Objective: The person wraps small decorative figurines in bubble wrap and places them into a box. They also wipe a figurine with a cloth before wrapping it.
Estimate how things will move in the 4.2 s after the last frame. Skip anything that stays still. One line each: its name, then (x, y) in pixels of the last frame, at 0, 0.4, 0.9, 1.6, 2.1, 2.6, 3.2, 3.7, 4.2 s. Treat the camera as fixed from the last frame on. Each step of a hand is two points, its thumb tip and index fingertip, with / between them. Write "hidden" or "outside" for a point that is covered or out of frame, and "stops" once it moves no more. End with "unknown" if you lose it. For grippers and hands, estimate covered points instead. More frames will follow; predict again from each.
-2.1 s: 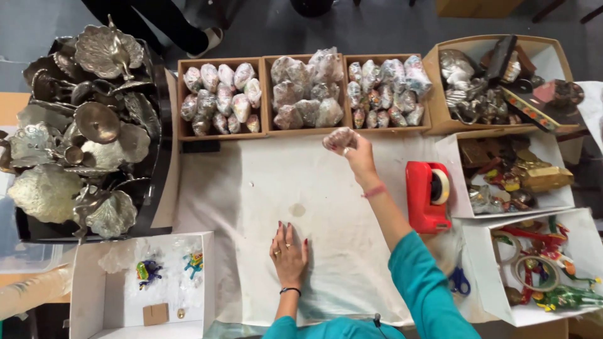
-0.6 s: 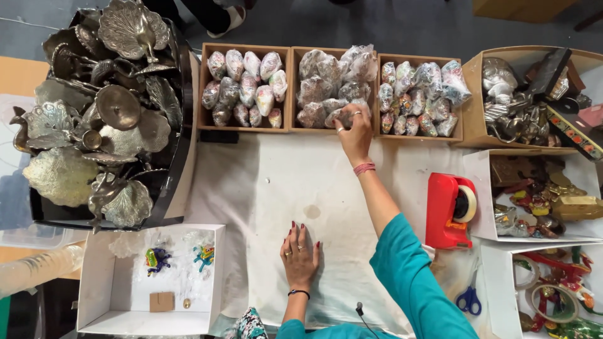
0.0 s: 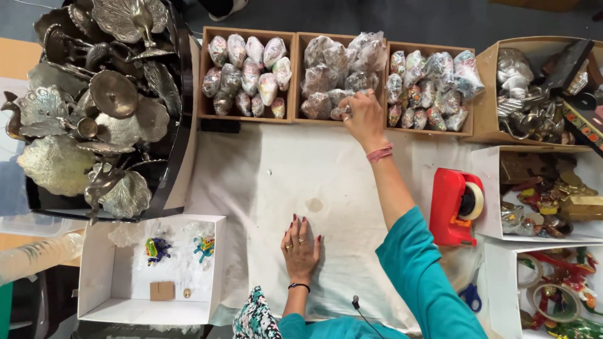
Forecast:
right hand: (346, 113)/(342, 106) (347, 107)/(341, 105) (343, 118)/(339, 110) (326, 114)/(329, 106) (320, 104)/(319, 103) (314, 146)/(313, 136) (349, 115)/(345, 110) (349, 108)/(345, 108) (353, 115)/(350, 108)

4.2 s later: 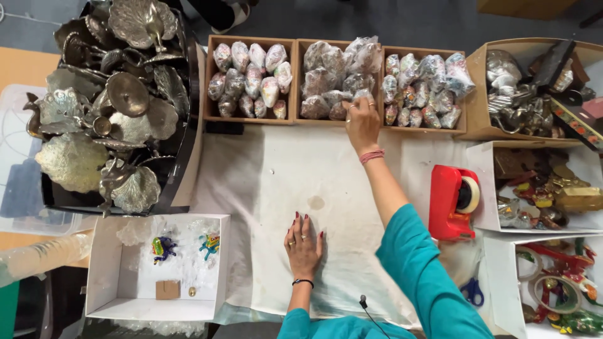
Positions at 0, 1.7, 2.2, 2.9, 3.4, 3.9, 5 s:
gold ornament: (579, 199) (579, 199) (579, 199) (579, 199) (568, 202) outside (519, 192)
copper-brown figurine: hidden hidden hidden hidden hidden (568, 209) (549, 199)
right hand: (348, 110)/(345, 103) (509, 243)/(511, 237) (494, 192)/(503, 177) (503, 197)/(520, 192) (522, 209)/(544, 199) (593, 214)/outside (550, 210)/(554, 196)

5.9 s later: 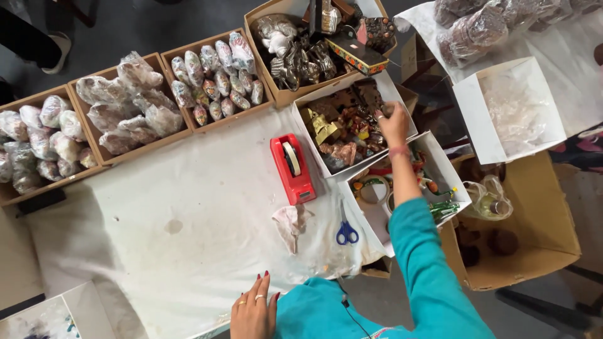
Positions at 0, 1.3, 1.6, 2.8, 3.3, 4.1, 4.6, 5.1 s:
small painted figurine with blue turban: hidden hidden (374, 128) (229, 222) (205, 245) (209, 247) (209, 248) (195, 242)
small white wiping cloth: (288, 224) (288, 224) (288, 224) (288, 224) (288, 224) (295, 230) (200, 251) (228, 228)
left hand: (275, 295)/(265, 272) (268, 298)/(257, 274) (260, 308)/(247, 285) outside (158, 289)/(156, 268) (214, 252)/(212, 239) (218, 251)/(210, 237) (203, 246)/(193, 232)
right hand: (376, 112)/(385, 106) (380, 110)/(386, 99) (370, 128)/(372, 123) (235, 224)/(233, 211) (206, 251)/(202, 236) (296, 232)/(295, 226) (202, 254)/(204, 249) (235, 222)/(236, 212)

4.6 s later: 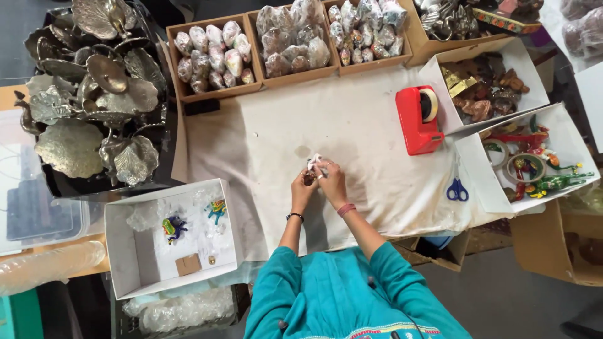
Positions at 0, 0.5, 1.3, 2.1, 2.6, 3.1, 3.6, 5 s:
small painted figurine with blue turban: (310, 175) (311, 156) (349, 123) (347, 142) (341, 143) (337, 138) (335, 146) (331, 138)
small white wiping cloth: (316, 164) (341, 150) (372, 117) (385, 153) (378, 155) (363, 115) (351, 117) (338, 128)
left hand: (318, 178)/(312, 166) (319, 160)/(311, 147) (359, 133)/(345, 105) (353, 153)/(342, 124) (347, 152)/(339, 123) (343, 145)/(334, 118) (343, 149)/(338, 128) (328, 137)/(329, 126)
right hand: (316, 167)/(317, 164) (348, 146)/(349, 138) (374, 120)/(370, 112) (366, 150)/(371, 145) (359, 145)/(360, 141) (384, 128)/(385, 109) (350, 126)/(362, 102) (344, 121)/(337, 114)

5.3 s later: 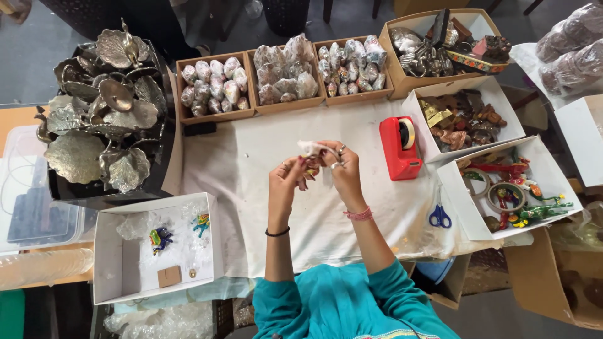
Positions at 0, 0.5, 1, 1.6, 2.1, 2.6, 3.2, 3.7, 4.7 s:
small painted figurine with blue turban: (309, 165) (306, 149) (305, 149) (301, 146) (310, 152) (312, 153) (301, 147) (302, 147) (313, 146)
small white wiping cloth: (312, 149) (323, 151) (316, 157) (324, 159) (321, 162) (326, 165) (325, 152) (317, 155) (320, 149)
left hand: (300, 160)/(308, 161) (295, 158)/(299, 150) (298, 159)/(301, 155) (293, 157)/(297, 150) (304, 166)/(304, 154) (307, 166)/(306, 157) (295, 158)/(295, 152) (300, 160)/(298, 143) (311, 163)/(306, 143)
right hand: (323, 154)/(315, 147) (336, 151)/(334, 141) (319, 161)/(319, 153) (324, 158)/(321, 154) (323, 156)/(324, 148) (330, 158)/(327, 148) (330, 160)/(330, 136) (322, 163)/(318, 149) (321, 160)/(315, 151)

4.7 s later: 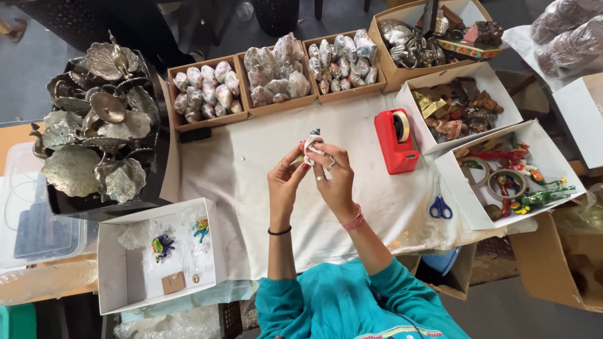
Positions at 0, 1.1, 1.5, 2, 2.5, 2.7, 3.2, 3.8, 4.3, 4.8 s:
small painted figurine with blue turban: (307, 147) (305, 142) (294, 146) (300, 151) (291, 156) (290, 158) (292, 155) (292, 157) (294, 153) (297, 159)
small white wiping cloth: (314, 150) (313, 155) (331, 144) (320, 154) (309, 161) (307, 162) (329, 143) (308, 156) (299, 159) (312, 152)
left hand: (306, 164)/(301, 144) (314, 163)/(295, 144) (295, 165)/(288, 142) (306, 163)/(304, 141) (296, 162)/(290, 149) (294, 161)/(293, 152) (291, 158)/(294, 148) (296, 160)/(299, 151) (295, 161)/(303, 150) (300, 160)/(304, 152)
right hand: (315, 161)/(309, 152) (312, 153)/(316, 146) (338, 146)/(342, 139) (322, 156)/(322, 148) (316, 157)/(314, 149) (307, 163)/(308, 157) (334, 153)/(331, 140) (315, 160)/(312, 150) (307, 162)/(300, 154) (312, 156)/(312, 148)

